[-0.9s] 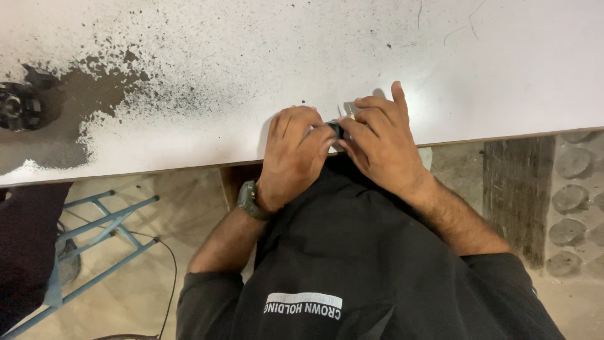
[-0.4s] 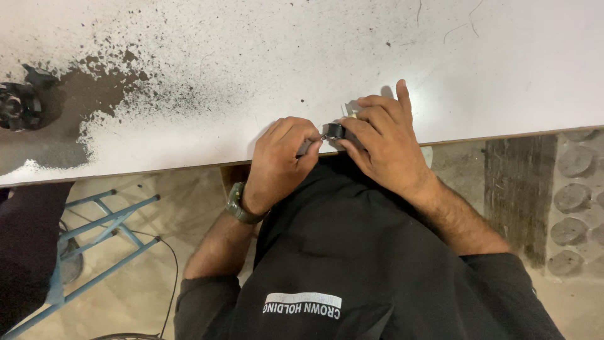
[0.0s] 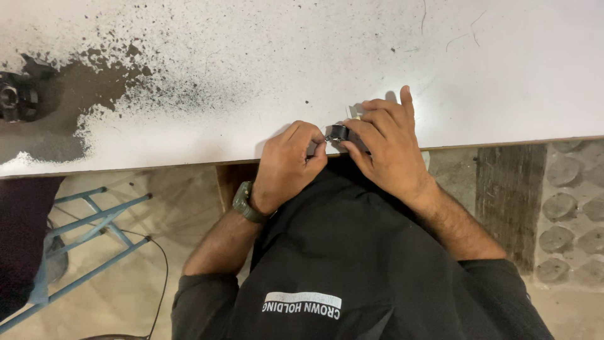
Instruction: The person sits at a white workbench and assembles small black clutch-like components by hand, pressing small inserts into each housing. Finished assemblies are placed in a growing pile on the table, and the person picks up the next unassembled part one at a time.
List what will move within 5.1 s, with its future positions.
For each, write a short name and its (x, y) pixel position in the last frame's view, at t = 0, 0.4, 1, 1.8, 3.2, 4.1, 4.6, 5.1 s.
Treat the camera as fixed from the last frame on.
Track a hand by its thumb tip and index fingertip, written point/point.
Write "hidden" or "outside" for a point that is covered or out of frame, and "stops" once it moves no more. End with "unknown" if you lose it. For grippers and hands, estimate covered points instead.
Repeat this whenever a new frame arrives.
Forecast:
small black coil component: (336, 133) (340, 134) (339, 134) (40, 58) hidden hidden hidden hidden
small blade with taped grip: (354, 114) (355, 159) (378, 137) (415, 102) (362, 158) (359, 159) (359, 133) (359, 107)
left hand: (322, 145)/(318, 139) (327, 145)/(321, 141) (329, 146)/(323, 141) (56, 41)/(30, 34) (334, 145)/(333, 140) (330, 142)/(329, 138) (329, 143)/(330, 138) (323, 135)/(320, 120)
right hand: (345, 145)/(347, 123) (346, 155)/(348, 149) (349, 150)/(349, 149) (415, 112)/(419, 103) (355, 153)/(357, 148) (352, 151)/(353, 150) (348, 147)/(345, 150) (341, 146)/(350, 120)

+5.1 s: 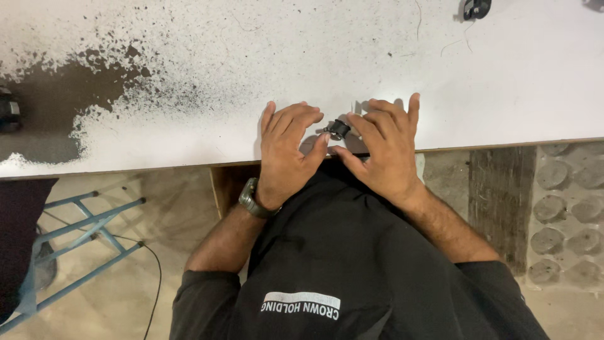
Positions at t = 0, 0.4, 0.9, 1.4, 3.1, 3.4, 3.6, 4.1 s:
small blade with taped grip: (359, 109) (355, 117) (348, 120) hidden (494, 78) (510, 75) (511, 77) (307, 186)
small black coil component: (477, 8) (477, 8) (477, 8) (477, 8) hidden outside hidden hidden
left hand: (324, 136)/(321, 121) (323, 138)/(321, 134) (325, 141)/(324, 135) (321, 142)/(317, 142) unknown
right hand: (341, 147)/(350, 121) (339, 145)/(346, 127) (337, 150)/(341, 132) (345, 152)/(348, 144) (488, 90)/(504, 86) (503, 84)/(505, 86) (506, 89)/(507, 90) (312, 186)/(315, 176)

